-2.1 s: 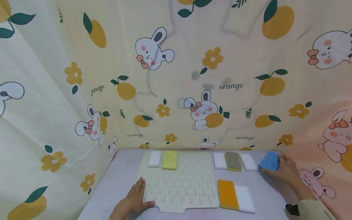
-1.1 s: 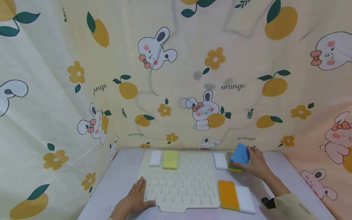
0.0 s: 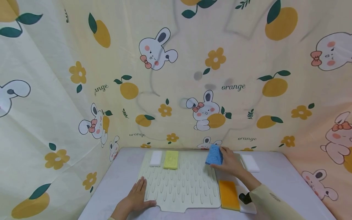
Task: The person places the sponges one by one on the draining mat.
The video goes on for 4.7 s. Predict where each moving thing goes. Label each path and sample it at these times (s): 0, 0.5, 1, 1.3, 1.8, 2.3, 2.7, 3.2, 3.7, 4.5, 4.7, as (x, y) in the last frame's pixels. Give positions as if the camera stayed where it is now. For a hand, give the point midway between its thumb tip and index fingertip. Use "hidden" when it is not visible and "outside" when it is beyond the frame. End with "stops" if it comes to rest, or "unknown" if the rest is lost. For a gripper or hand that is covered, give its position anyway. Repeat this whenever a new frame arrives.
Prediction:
blue sponge: (215, 155) (202, 156) (195, 159) (192, 158) (189, 160) stops
right hand: (218, 156) (206, 158) (198, 159) (195, 159) (193, 159) (191, 160) (190, 160) (190, 160) (190, 159) (196, 159) (200, 159)

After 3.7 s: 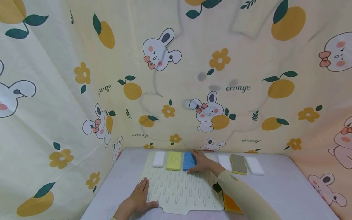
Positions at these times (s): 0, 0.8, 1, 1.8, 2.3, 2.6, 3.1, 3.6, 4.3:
right hand: (193, 161) (199, 161) (203, 161) (221, 161) (235, 161) (242, 162) (254, 164) (259, 165) (255, 164)

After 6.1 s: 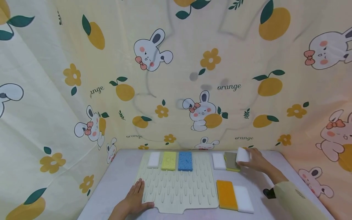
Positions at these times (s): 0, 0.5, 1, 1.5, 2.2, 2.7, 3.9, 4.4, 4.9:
white sponge: (243, 155) (230, 154) (218, 154) (208, 157) (202, 159) stops
right hand: (245, 156) (232, 154) (220, 155) (210, 157) (203, 159) (203, 159) (215, 162) (227, 172) (236, 186)

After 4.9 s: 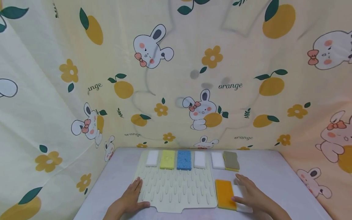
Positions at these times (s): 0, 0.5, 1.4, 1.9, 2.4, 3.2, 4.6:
white sponge: (240, 197) (240, 197) (242, 198) (244, 196) (243, 190) (222, 182) (186, 180)
right hand: (236, 186) (239, 193) (243, 199) (246, 198) (245, 190) (225, 183) (190, 179)

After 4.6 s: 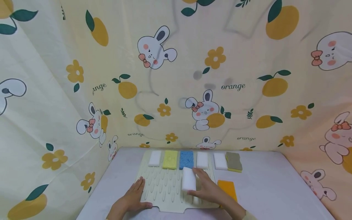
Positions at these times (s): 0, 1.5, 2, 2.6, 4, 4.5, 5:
white sponge: (189, 179) (161, 180) (156, 181) (154, 182) stops
right hand: (193, 179) (165, 179) (160, 181) (158, 182) (176, 180) (190, 177) (204, 179)

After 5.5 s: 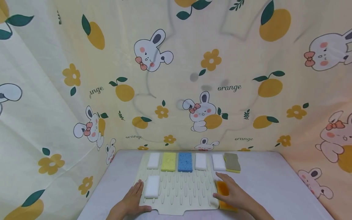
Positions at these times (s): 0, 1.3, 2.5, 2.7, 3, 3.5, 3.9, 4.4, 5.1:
orange sponge: (224, 193) (224, 193) (228, 191) (227, 188) (218, 186) (208, 185) (201, 185) (193, 186) (182, 187)
right hand: (217, 184) (229, 194) (229, 191) (228, 189) (220, 186) (210, 185) (203, 185) (195, 185) (183, 186)

